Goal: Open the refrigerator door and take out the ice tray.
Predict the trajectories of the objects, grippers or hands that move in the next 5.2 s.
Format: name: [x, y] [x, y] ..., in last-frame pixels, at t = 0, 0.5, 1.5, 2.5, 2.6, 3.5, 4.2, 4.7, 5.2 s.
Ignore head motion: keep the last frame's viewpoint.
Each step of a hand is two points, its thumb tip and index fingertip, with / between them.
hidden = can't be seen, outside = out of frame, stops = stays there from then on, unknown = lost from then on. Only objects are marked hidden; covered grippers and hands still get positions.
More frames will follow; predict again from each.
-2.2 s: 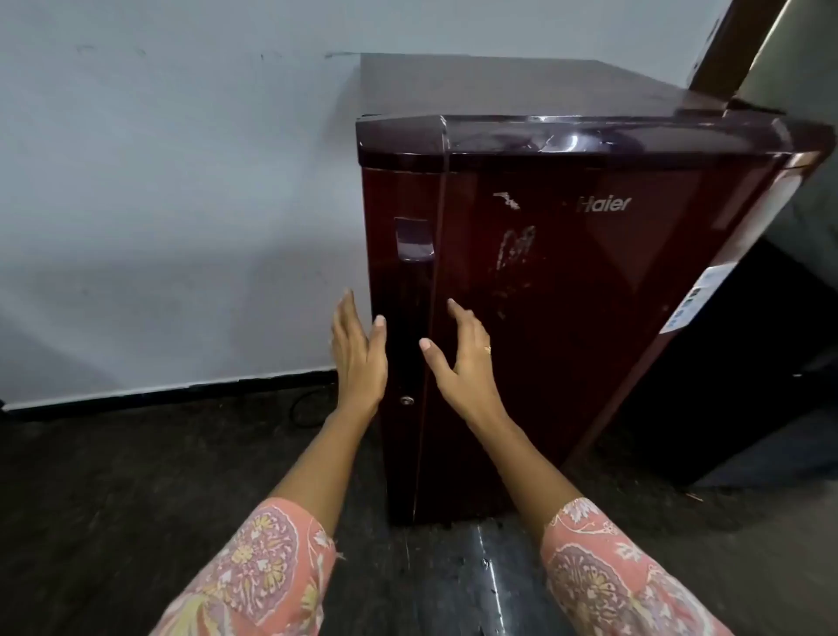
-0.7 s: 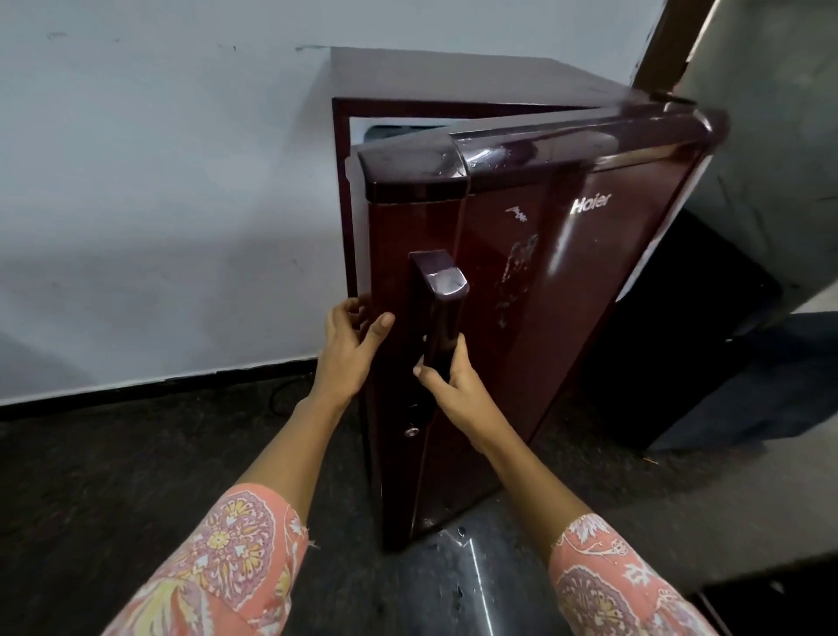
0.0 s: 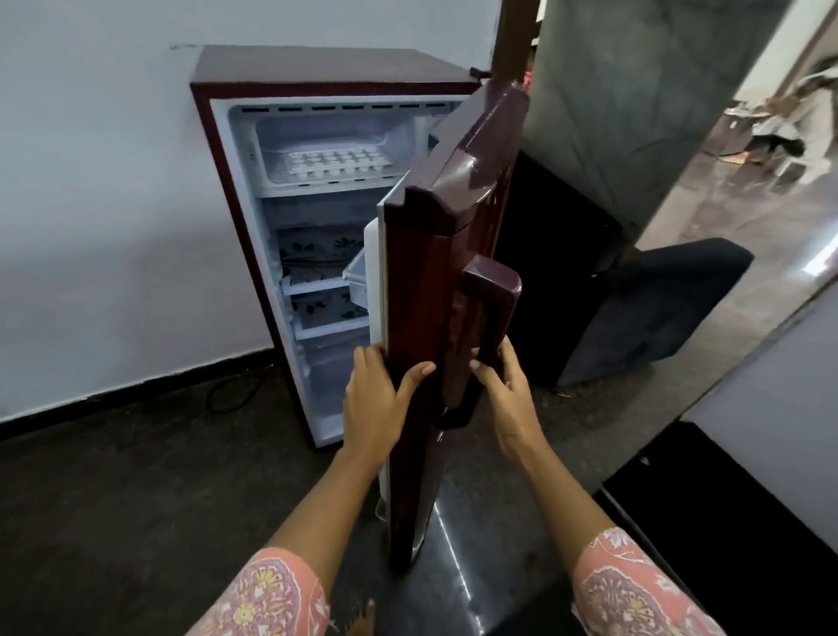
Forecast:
maroon refrigerator door: [439, 315] [533, 322] [565, 317] [595, 322] stops
left hand: [432, 359]/[395, 348] [549, 412]/[534, 366] [586, 411]/[599, 347] [376, 338]/[360, 300] [365, 327]/[349, 293] [327, 214]/[304, 189] [312, 162]/[282, 151] [310, 164]/[283, 154] [311, 180]/[284, 170]
right hand: [471, 361]/[477, 323] [580, 401]/[618, 367] [659, 389]/[719, 368] [401, 335]/[411, 309] [389, 323]/[401, 298] [354, 212]/[366, 193] [377, 161]/[384, 148] [373, 161]/[385, 156] [389, 175]/[396, 174]

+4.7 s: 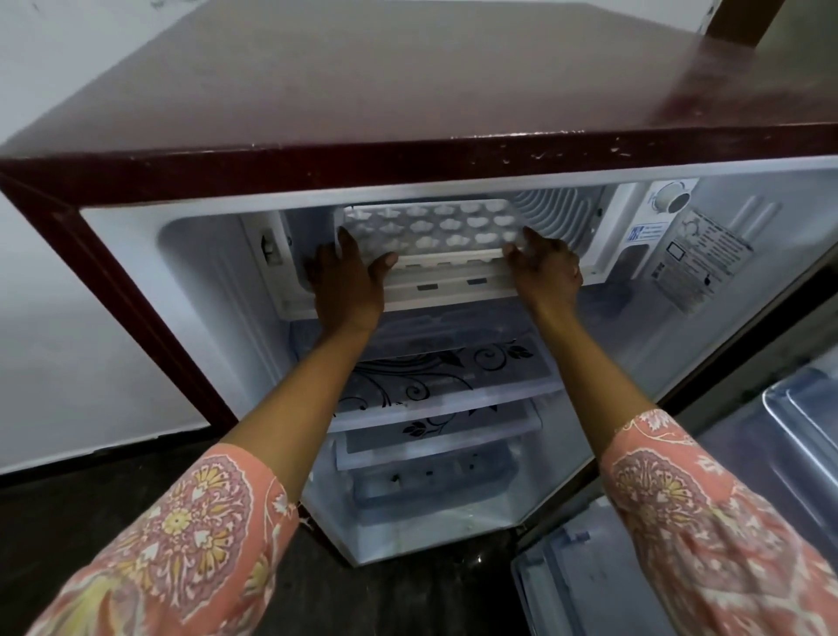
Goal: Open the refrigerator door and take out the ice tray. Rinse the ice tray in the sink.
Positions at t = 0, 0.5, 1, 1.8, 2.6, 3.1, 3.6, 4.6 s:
white ice tray: [432, 229] [454, 295] [496, 531] outside hidden hidden hidden hidden
left hand: [388, 249]/[338, 221] [391, 321]/[334, 283] [415, 582]/[360, 496] outside unknown
right hand: [508, 242]/[526, 225] [564, 312]/[569, 297] [669, 615]/[652, 563] outside unknown

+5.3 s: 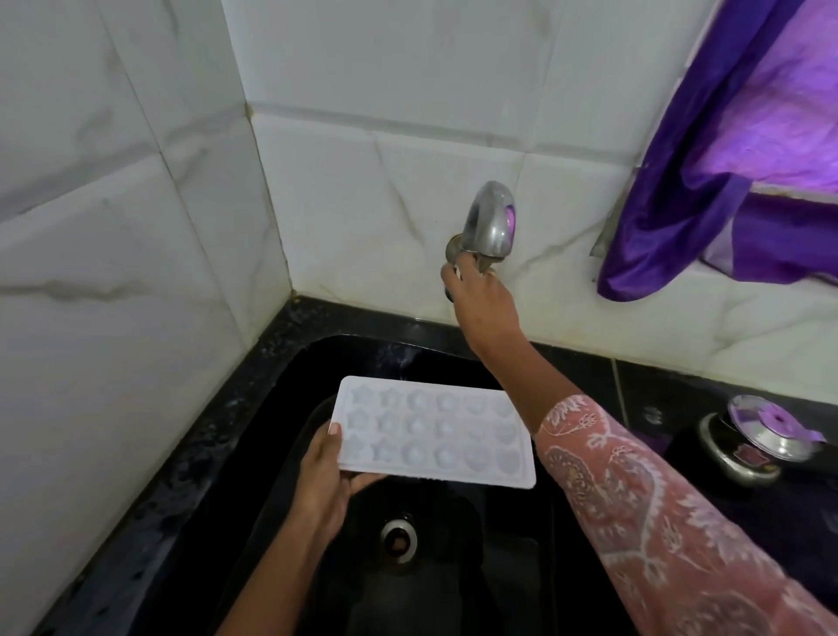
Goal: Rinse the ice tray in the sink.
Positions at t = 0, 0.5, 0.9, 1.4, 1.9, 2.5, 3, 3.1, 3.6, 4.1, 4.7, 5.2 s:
white ice tray: [433, 431] [434, 425] [435, 422] [476, 421] [440, 411] [433, 415] [439, 421] [453, 420] [437, 408] [414, 418] [391, 443] [443, 449]
left hand: [338, 422]/[352, 413] [343, 417]/[354, 406] [344, 415]/[357, 407] [389, 426]/[406, 413] [359, 416]/[374, 404] [353, 413]/[369, 412] [372, 404]/[390, 399] [383, 405]/[401, 407] [368, 415]/[387, 417] [309, 417]/[364, 423] [311, 461]/[323, 420] [359, 470]/[363, 417]
right hand: [473, 301]/[454, 267] [475, 298]/[452, 267] [474, 307]/[454, 260] [401, 428]/[401, 387] [446, 427]/[449, 388] [485, 449]/[457, 427] [490, 365]/[477, 361] [467, 377]/[453, 360] [427, 420]/[431, 375] [474, 401]/[487, 375] [478, 445]/[472, 421] [530, 465]/[528, 430]

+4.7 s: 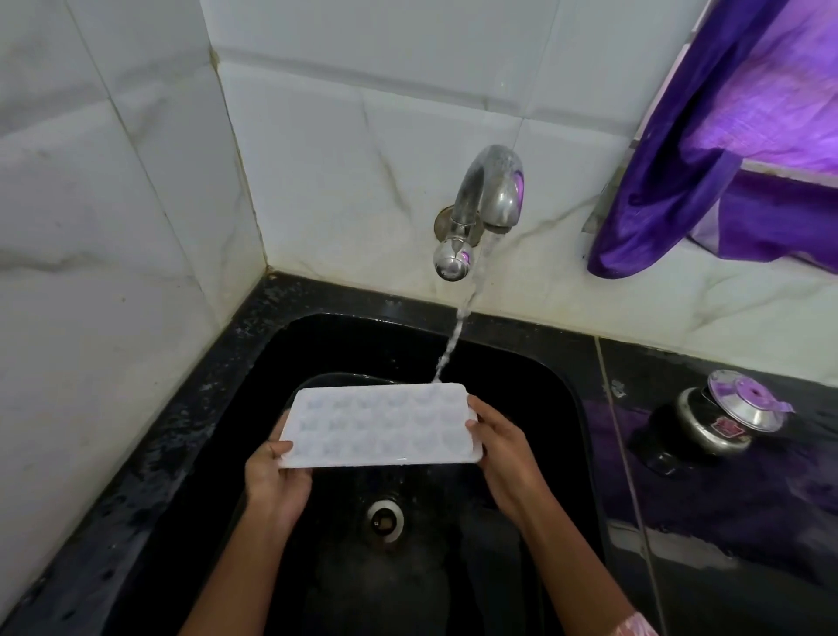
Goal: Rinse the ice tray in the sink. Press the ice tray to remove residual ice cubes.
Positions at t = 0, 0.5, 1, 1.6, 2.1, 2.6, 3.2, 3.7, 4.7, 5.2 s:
white ice tray: [380, 425] [433, 429] [496, 419] [440, 384] [370, 376] [397, 399] [361, 401] [379, 401] [410, 402] [416, 406]
left hand: [296, 445]/[307, 403] [347, 453]/[349, 399] [413, 434]/[414, 383] [361, 397]/[364, 354] [292, 380]/[288, 349] [321, 395]/[320, 369] [279, 403]/[268, 373] [293, 401]/[284, 373] [329, 400]/[320, 372] [327, 382]/[348, 376]
right hand: [469, 424]/[461, 400] [520, 442]/[517, 408] [583, 443]/[579, 409] [525, 399]/[524, 371] [458, 389]/[462, 357] [487, 416]/[490, 379] [461, 315]/[476, 262] [441, 261]/[445, 231] [503, 391]/[501, 374] [513, 403]/[509, 383]

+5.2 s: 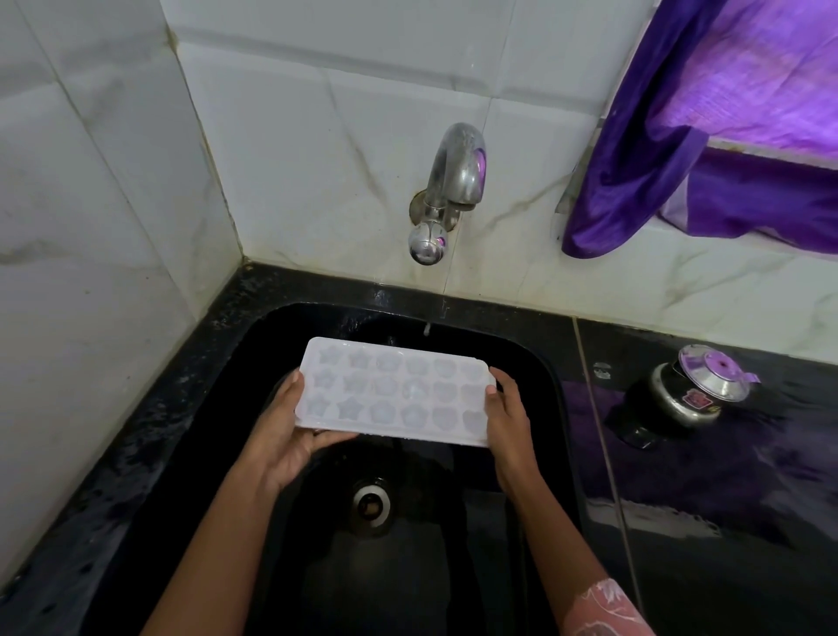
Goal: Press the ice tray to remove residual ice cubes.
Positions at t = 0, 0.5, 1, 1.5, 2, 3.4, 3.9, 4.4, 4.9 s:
right hand: [491, 384]/[487, 364] [459, 381]/[466, 361] [450, 381]/[458, 366] [452, 376]/[458, 362] [456, 368]/[463, 355] [440, 364]/[446, 359] [407, 380]/[418, 356] [404, 381]/[412, 367] [408, 378]/[412, 370]

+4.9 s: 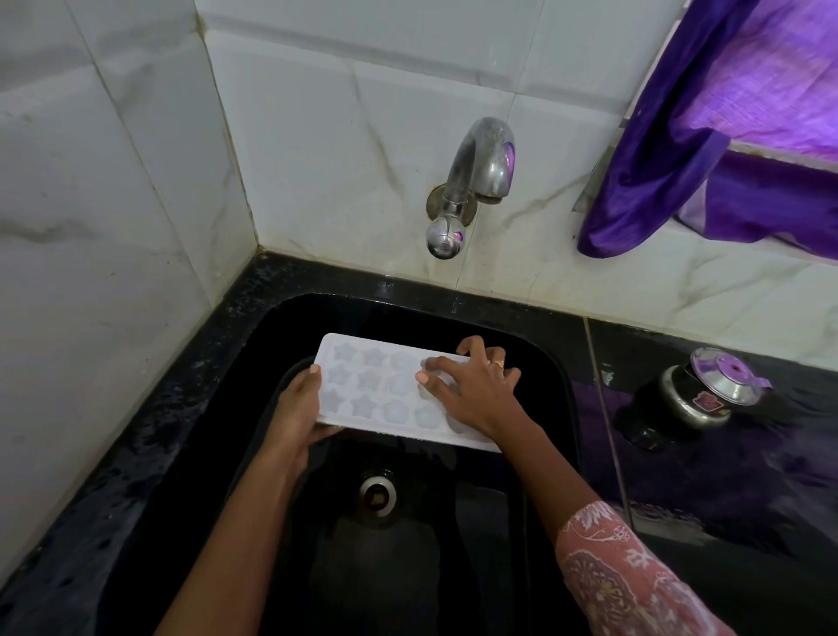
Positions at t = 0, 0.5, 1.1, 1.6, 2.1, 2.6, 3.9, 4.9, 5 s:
white ice tray: [411, 391] [418, 393] [412, 382] [417, 385] [419, 381] [421, 380] [427, 382] stops
left hand: [318, 363]/[334, 362] [376, 430]/[328, 330] [342, 384]/[339, 345] [343, 379]/[345, 344] [342, 375]/[344, 341] [342, 375]/[344, 339] [348, 375]/[345, 337] [341, 375]/[339, 340] [341, 375]/[339, 341]
right hand: [421, 371]/[425, 363] [426, 374]/[428, 363] [421, 371]/[423, 357] [426, 366]/[433, 350] [408, 364]/[413, 346] [406, 365]/[411, 350] [376, 362]/[381, 339] [381, 361]/[387, 342] [383, 358]/[389, 340]

